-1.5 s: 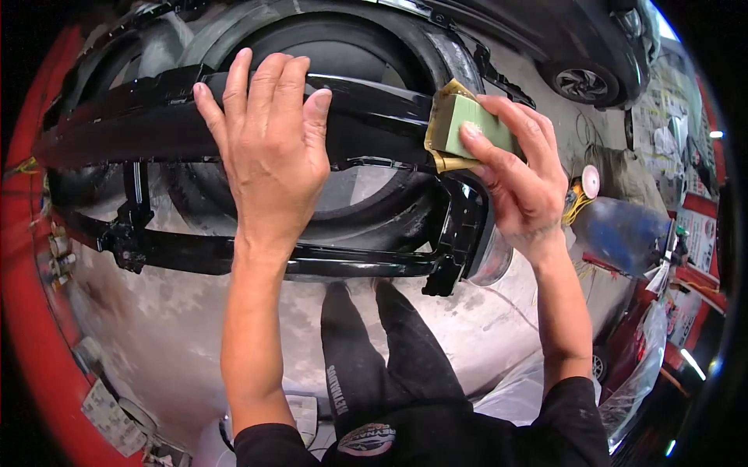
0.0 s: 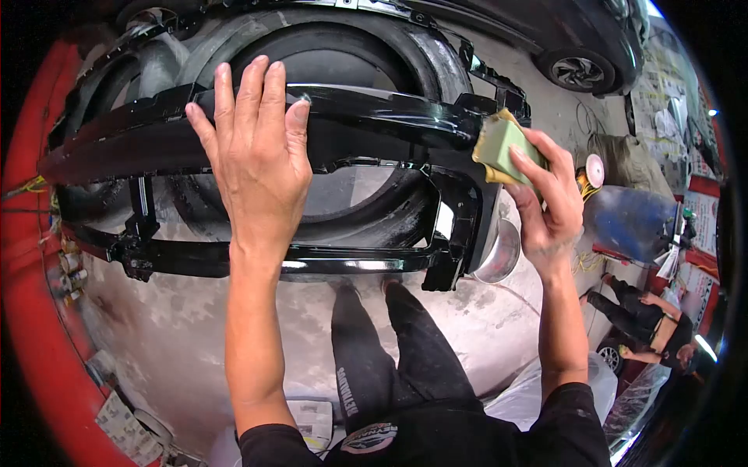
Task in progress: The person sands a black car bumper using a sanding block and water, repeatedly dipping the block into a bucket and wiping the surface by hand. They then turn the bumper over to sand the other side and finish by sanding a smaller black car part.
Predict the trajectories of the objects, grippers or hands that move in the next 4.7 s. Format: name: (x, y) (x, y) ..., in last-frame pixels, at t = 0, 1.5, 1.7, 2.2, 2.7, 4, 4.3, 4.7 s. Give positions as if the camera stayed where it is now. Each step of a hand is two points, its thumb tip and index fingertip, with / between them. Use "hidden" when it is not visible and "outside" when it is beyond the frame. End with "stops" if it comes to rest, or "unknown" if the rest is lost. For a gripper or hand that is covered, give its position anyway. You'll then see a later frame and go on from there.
green sanding block with sandpaper: (507, 149) (427, 141) (429, 139) (400, 133) (413, 136) (353, 155) (349, 155) (416, 166)
left hand: (305, 101)/(282, 61) (292, 129)/(272, 80) (295, 133)/(275, 83) (295, 132)/(279, 81) (296, 131)/(280, 81) (269, 128)/(252, 93) (270, 126)/(251, 89) (266, 132)/(247, 93)
right hand: (511, 182)/(508, 152) (436, 173)/(418, 141) (443, 172)/(421, 137) (427, 166)/(390, 133) (427, 171)/(400, 137) (374, 187)/(334, 167) (371, 189)/(332, 166) (427, 197)/(397, 172)

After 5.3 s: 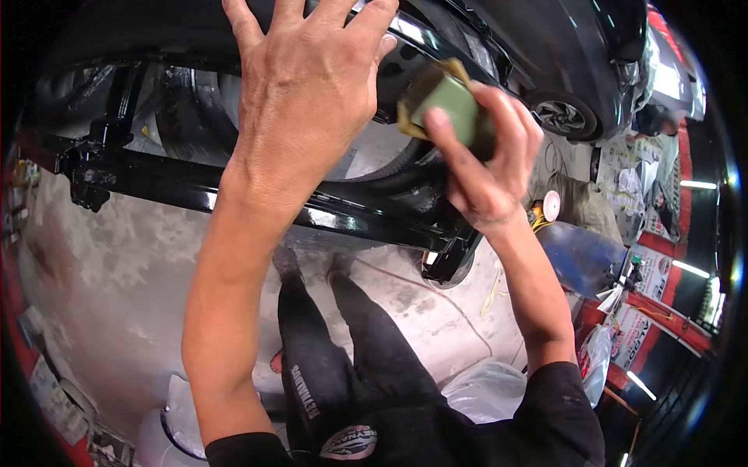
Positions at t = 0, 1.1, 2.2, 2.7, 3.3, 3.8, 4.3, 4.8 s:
green sanding block with sandpaper: (450, 110) (444, 105) (471, 131) (446, 105) (460, 102) (474, 115) (465, 109) (459, 92)
right hand: (447, 152)/(430, 112) (438, 148)/(424, 107) (456, 164)/(447, 126) (447, 146)/(429, 109) (458, 146)/(450, 106) (466, 153)/(463, 113) (467, 147)/(455, 106) (458, 138)/(448, 90)

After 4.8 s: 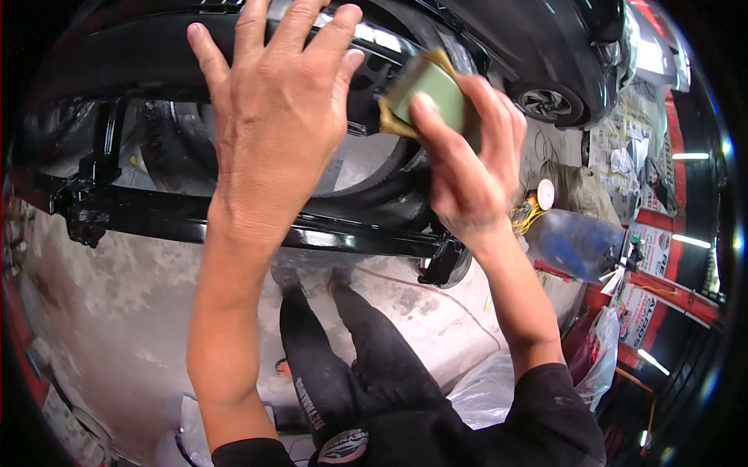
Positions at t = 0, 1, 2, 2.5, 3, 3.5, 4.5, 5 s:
green sanding block with sandpaper: (430, 99) (517, 164) (457, 109) (468, 117) (424, 94) (430, 112) (418, 100) (513, 170)
left hand: (338, 61)/(333, 17) (457, 208)/(463, 128) unknown
right hand: (434, 145)/(418, 100) (505, 189)/(523, 162) (452, 145)/(449, 107) (458, 150)/(457, 113) (423, 141)/(419, 95) (429, 157)/(422, 113) (422, 146)/(414, 101) (500, 194)/(517, 167)

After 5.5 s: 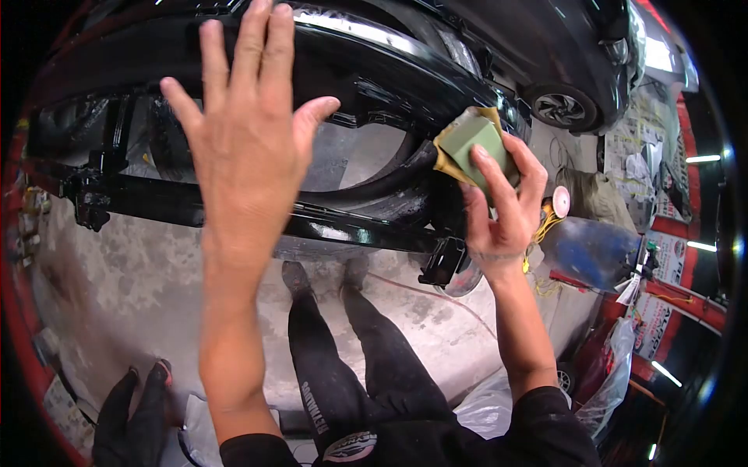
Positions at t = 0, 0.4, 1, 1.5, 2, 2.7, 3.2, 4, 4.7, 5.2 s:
green sanding block with sandpaper: (475, 148) (414, 97) (404, 88) (421, 113) (439, 123) (412, 131) (402, 134) (404, 92) (396, 88) (410, 95)
left hand: (327, 96)/(297, 1) (311, 98)/outside (313, 94)/outside (309, 87)/outside (319, 89)/outside (302, 85)/outside (319, 88)/outside (329, 82)/outside (302, 87)/outside (301, 90)/outside
right hand: (474, 178)/(478, 145) (422, 132)/(407, 91) (420, 141)/(397, 93) (422, 148)/(400, 112) (434, 156)/(418, 119) (415, 172)/(396, 129) (410, 170)/(390, 133) (412, 138)/(390, 89) (409, 132)/(385, 83) (415, 141)/(397, 92)

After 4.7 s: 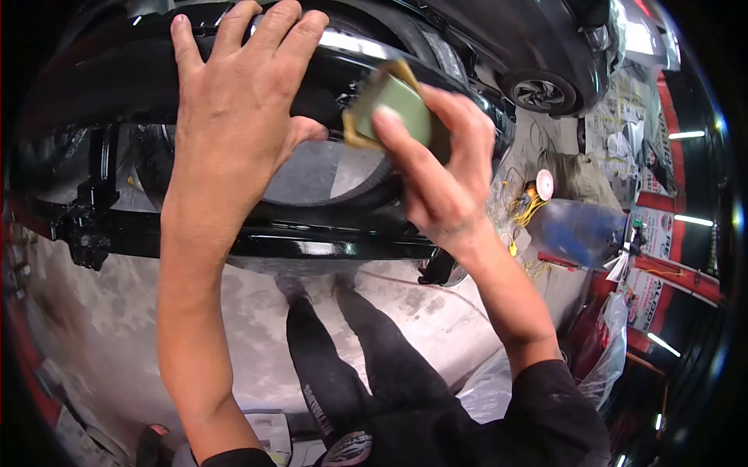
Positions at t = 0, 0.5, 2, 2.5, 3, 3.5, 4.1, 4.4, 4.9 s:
green sanding block with sandpaper: (393, 111) (406, 116) (506, 179) (493, 189) (513, 191) (517, 191) (520, 200) (514, 214) (511, 234)
left hand: (294, 109)/(324, 7) (294, 112)/(323, 8) (421, 164)/(375, 44) (426, 201)/(425, 105) (461, 177)/(466, 96) (419, 150)/(420, 66) (467, 210)/(492, 142) (353, 167)/(295, 64) (425, 229)/(417, 136)
right hand: (405, 152)/(384, 110) (411, 160)/(395, 117) (498, 203)/(512, 175) (485, 215)/(502, 187) (501, 217)/(522, 190) (508, 214)/(527, 189) (510, 223)/(530, 197) (504, 237)/(523, 211) (501, 257)/(522, 231)

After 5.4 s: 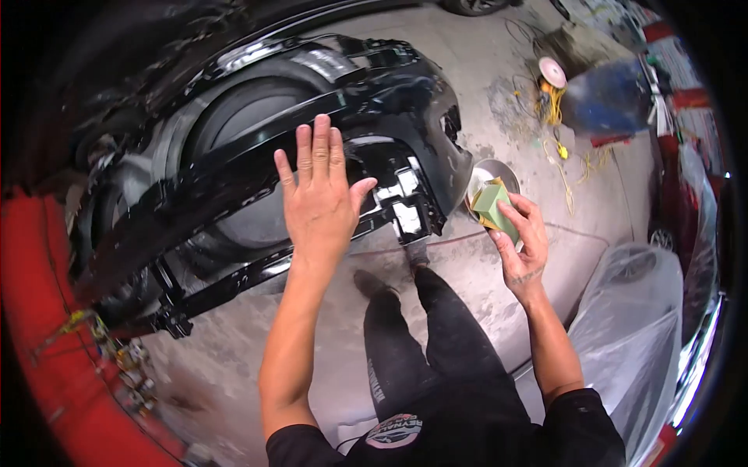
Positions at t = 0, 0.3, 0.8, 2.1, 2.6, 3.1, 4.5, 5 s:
green sanding block with sandpaper: (494, 208) (526, 223) (499, 230) (505, 241) (519, 239) (526, 216) (526, 317) (425, 354)
metal bucket: (491, 189) (491, 189) (491, 189) (490, 192) (498, 184) (495, 183) (367, 302) (277, 333)
left hand: (371, 178)/(332, 126) (448, 188)/(443, 148) (329, 164)/(303, 132) (479, 208)/(468, 207) (499, 216)/(491, 205) (512, 204)/(501, 207) (385, 316)/(374, 309) (290, 350)/(286, 345)
right hand: (494, 229)/(501, 201) (528, 231)/(532, 212) (496, 219)/(500, 213) (513, 236)/(506, 232) (530, 231)/(521, 225) (536, 207)/(525, 202) (523, 306)/(524, 296) (423, 358)/(424, 341)

